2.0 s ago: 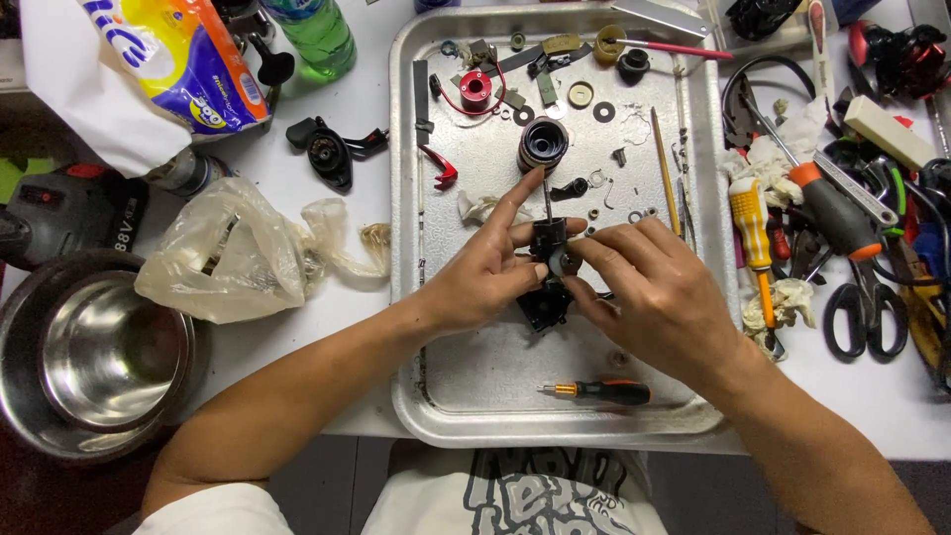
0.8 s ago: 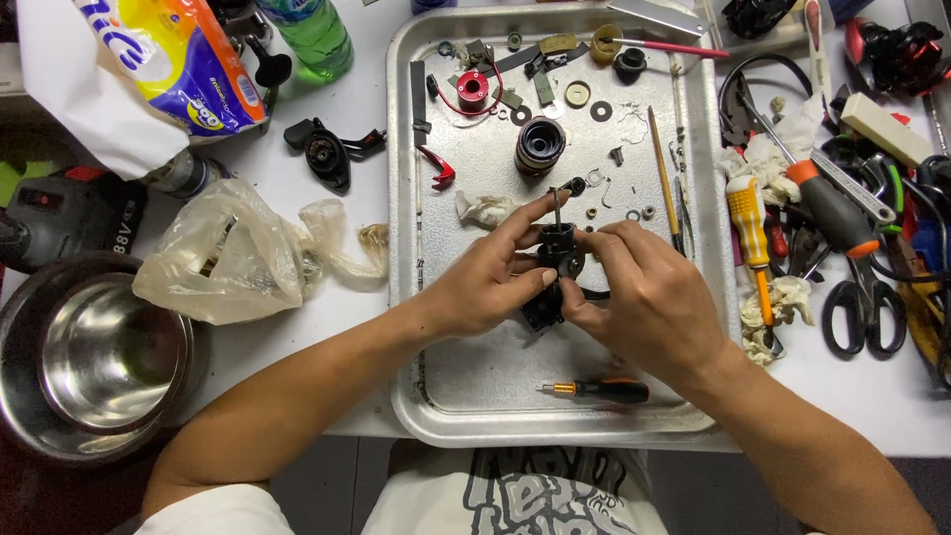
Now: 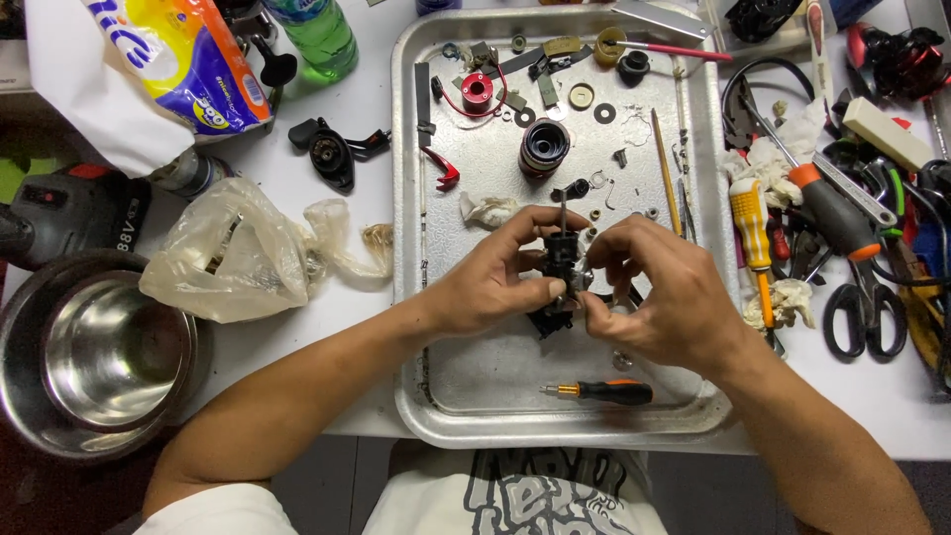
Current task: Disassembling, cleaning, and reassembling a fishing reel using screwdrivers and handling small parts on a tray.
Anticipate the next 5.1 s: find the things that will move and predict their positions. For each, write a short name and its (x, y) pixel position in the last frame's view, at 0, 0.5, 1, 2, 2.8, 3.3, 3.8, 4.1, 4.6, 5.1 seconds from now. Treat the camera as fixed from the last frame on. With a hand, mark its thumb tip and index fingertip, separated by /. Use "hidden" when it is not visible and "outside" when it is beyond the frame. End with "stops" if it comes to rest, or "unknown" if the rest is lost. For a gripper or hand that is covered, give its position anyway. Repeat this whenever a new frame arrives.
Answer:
black fishing reel body: (560, 260) (533, 240) (530, 245) (530, 245) (458, 183) (442, 182) (451, 193) (474, 203) (547, 294) (543, 292)
metal drive gear with shaft: (581, 279) (616, 250) (611, 256) (632, 262) (583, 233) (489, 261) (489, 265) (489, 265) hidden hidden
left hand: (565, 283)/(587, 216) (533, 264)/(561, 182) (522, 259)/(562, 185) (522, 266)/(561, 180) (423, 170)/(445, 105) (393, 172)/(426, 92) (398, 186)/(443, 94) (427, 192)/(462, 110) (533, 258)/(562, 193) (543, 252)/(573, 203)
right hand: (576, 293)/(592, 262) (624, 265)/(623, 230) (621, 277)/(612, 234) (660, 269)/(619, 247) (583, 246)/(590, 220) (492, 275)/(496, 237) (504, 208)/(518, 215) (528, 233)/(510, 153) (589, 220)/(588, 245) (583, 226)/(588, 265)

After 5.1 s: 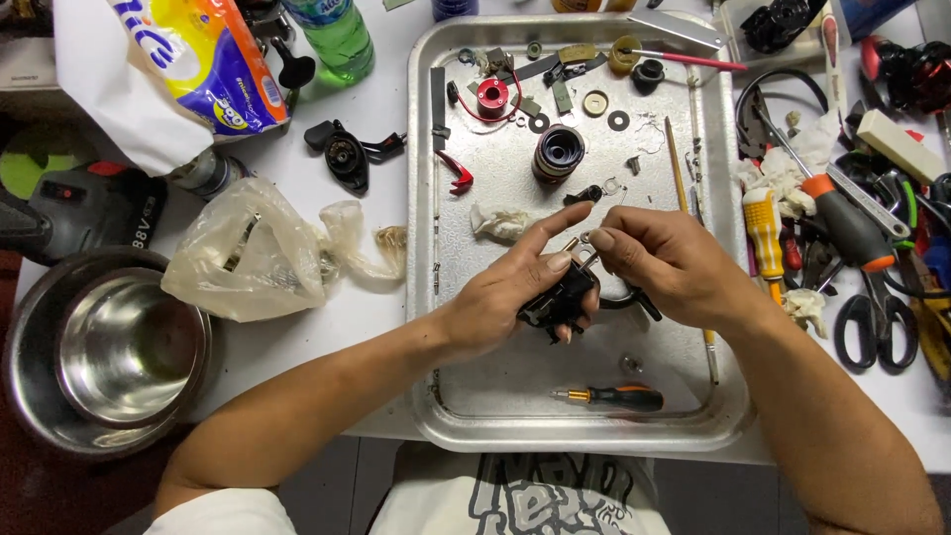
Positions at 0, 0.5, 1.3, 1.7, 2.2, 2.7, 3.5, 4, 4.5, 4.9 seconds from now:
black fishing reel body: (559, 297) (548, 279) (548, 269) (537, 257) (523, 238) (526, 242) (510, 226) (454, 168) (504, 228) (559, 316)
thin metal pin: hidden hidden hidden hidden hidden (551, 268) (551, 260) (550, 254) (536, 255) (524, 257)
left hand: (561, 257)/(590, 209) (542, 239)/(580, 198) (538, 249)/(568, 202) (526, 223)/(571, 184) (537, 250)/(533, 187) (547, 281)/(528, 208) (527, 288)/(512, 189) (464, 211)/(436, 118) (493, 216)/(526, 166) (564, 262)/(601, 289)
right hand: (599, 233)/(604, 272) (609, 209)/(601, 199) (582, 249)/(567, 187) (599, 229)/(616, 167) (559, 294)/(560, 279) (561, 278)/(562, 264) (565, 273)/(565, 261) (565, 266)/(567, 253) (563, 250)/(568, 244) (583, 248)/(588, 272)

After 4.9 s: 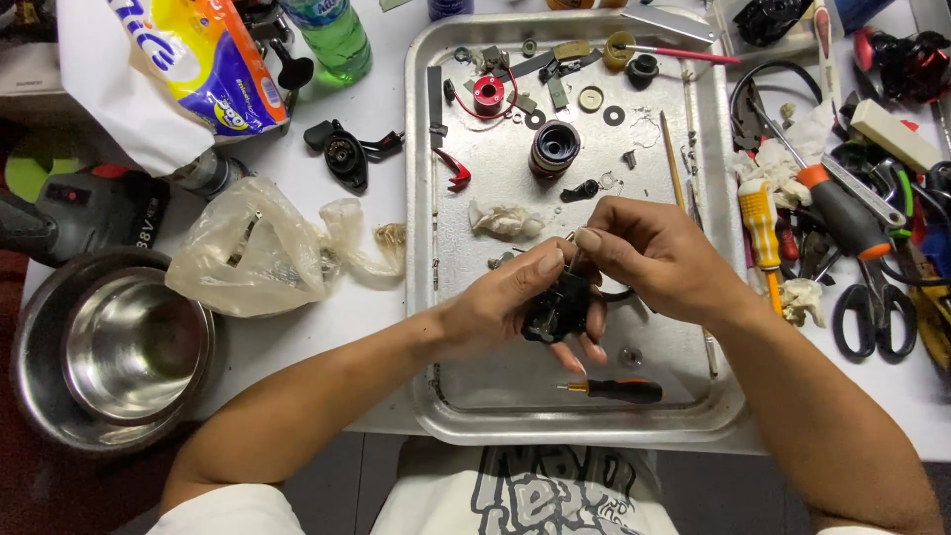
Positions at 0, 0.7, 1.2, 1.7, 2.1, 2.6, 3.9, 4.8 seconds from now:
black fishing reel body: (557, 306) (562, 306) (557, 303) (557, 304) (561, 304) (562, 304) (438, 172) (498, 224)
left hand: (560, 252)/(598, 279) (567, 252)/(604, 276) (563, 248)/(605, 272) (566, 249)/(608, 274) (560, 259)/(603, 268) (564, 273)/(608, 267) (397, 128)/(451, 112) (466, 180)/(527, 166)
right hand: (580, 240)/(586, 263) (588, 213)/(589, 244) (587, 214)/(588, 241) (582, 216)/(582, 247) (575, 221)/(585, 240) (575, 231)/(578, 240) (504, 240)/(513, 205) (729, 214)/(792, 202)

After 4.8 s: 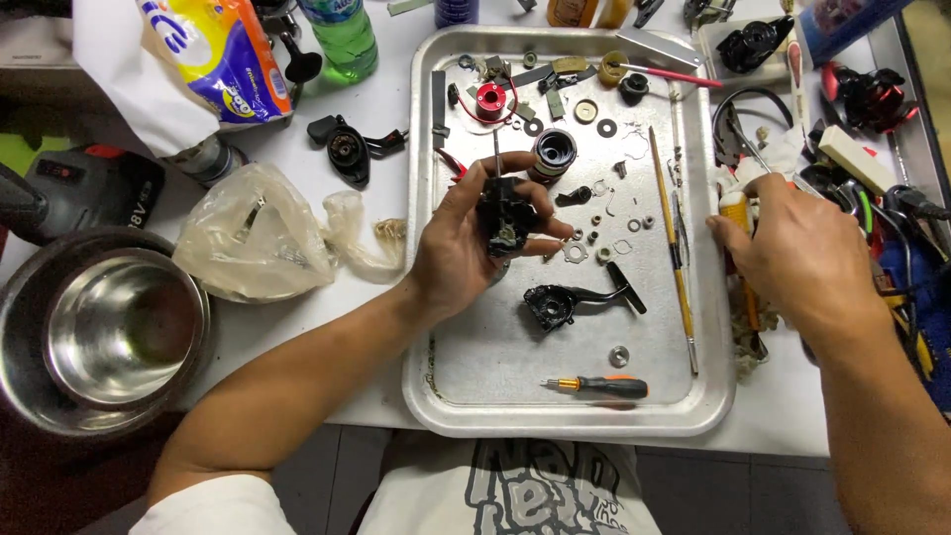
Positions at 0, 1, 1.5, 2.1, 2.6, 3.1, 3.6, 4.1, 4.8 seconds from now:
black fishing reel body: (505, 217) (505, 221) (510, 221) (509, 225) (505, 224) (504, 223) (498, 225) (497, 226) (484, 216)
yellow-handled screwdriver: (737, 230) (696, 237) (624, 265) (609, 279) (591, 273) (570, 264) (558, 268) (556, 274) (556, 259)
left hand: (479, 173)/(534, 165) (487, 179)/(535, 174) (496, 184)/(542, 184) (502, 187)/(540, 192) (498, 186)/(531, 193) (498, 184)/(530, 193) (497, 188)/(520, 197) (494, 189)/(517, 199) (474, 172)/(500, 185)
right hand: (713, 222)/(769, 214) (736, 238)/(701, 226) (651, 268)/(626, 247) (609, 310)/(613, 256) (593, 302)/(590, 271) (605, 291)/(585, 266) (578, 300)/(568, 265) (580, 304)/(567, 274) (572, 292)/(571, 232)

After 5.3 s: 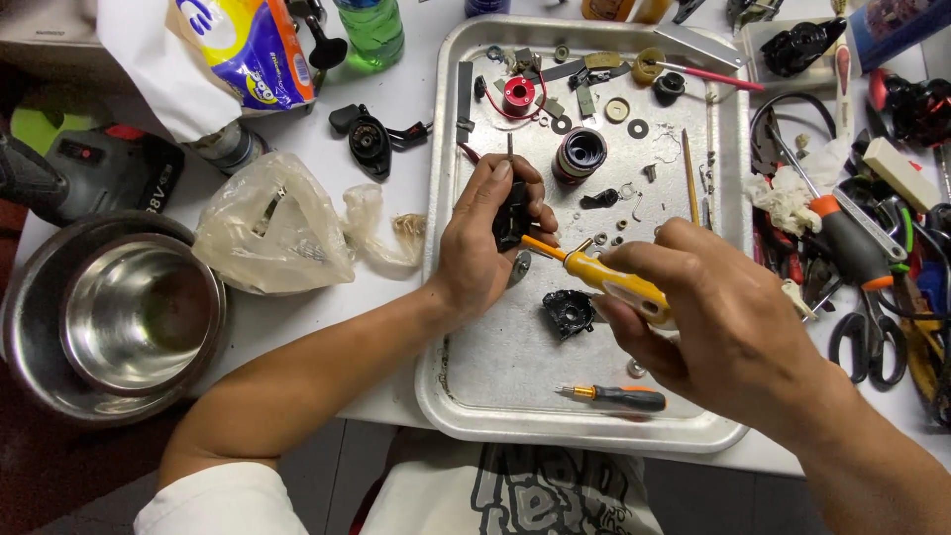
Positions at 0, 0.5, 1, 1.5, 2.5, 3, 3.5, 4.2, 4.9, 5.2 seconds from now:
yellow-handled screwdriver: (602, 276) (610, 264) (622, 265) (623, 255) (622, 253) (627, 256) (627, 258) (623, 257) (627, 253) (630, 252)
right hand: (609, 305)/(621, 259) (629, 294)/(650, 229) (593, 319)/(655, 220) (634, 275)/(643, 201) (640, 265)/(653, 203) (609, 308)/(654, 195) (634, 279)/(651, 203) (629, 281)/(651, 207) (638, 277)/(652, 203) (629, 273)/(651, 219)

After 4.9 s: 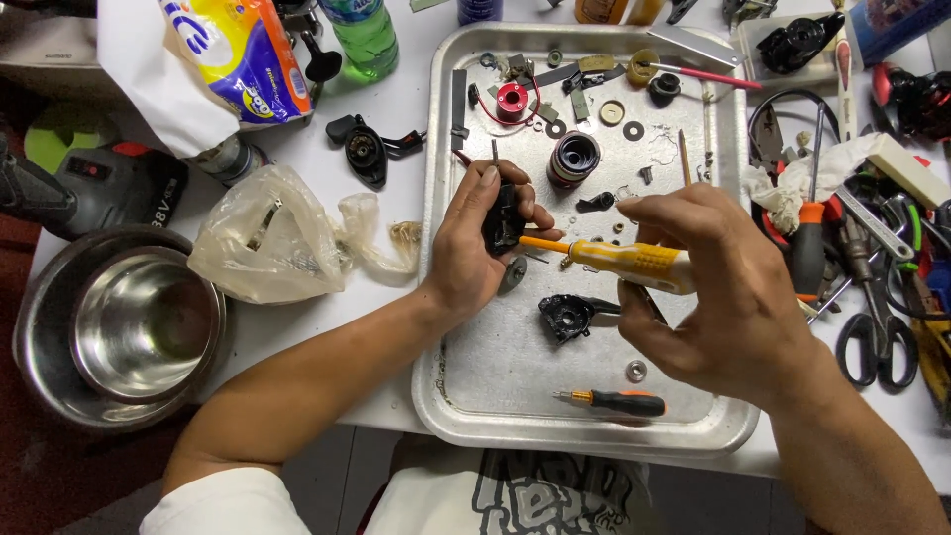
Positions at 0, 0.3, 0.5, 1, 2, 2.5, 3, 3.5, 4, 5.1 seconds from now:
black fishing reel body: (502, 220) (503, 221) (502, 220) (462, 173) (446, 174) (445, 174) (451, 178) (451, 182) (451, 182) (493, 216)
yellow-handled screwdriver: (612, 259) (615, 257) (615, 256) (640, 241) (521, 299) (530, 295) (527, 294) (537, 289) (557, 291) (654, 363)
left hand: (494, 174)/(521, 181) (495, 175)/(520, 182) (493, 176)/(520, 182) (443, 129)/(472, 127) (452, 128)/(478, 141) (450, 125)/(476, 142) (458, 127)/(480, 148) (456, 127)/(481, 147) (453, 124)/(481, 147) (501, 170)/(527, 181)
right hand: (626, 282)/(634, 209) (616, 278)/(634, 224) (621, 278)/(630, 232) (653, 252)/(671, 223) (529, 315)/(524, 286) (540, 309)/(535, 282) (540, 313)/(532, 280) (543, 307)/(544, 275) (565, 308)/(559, 276) (693, 389)/(674, 342)

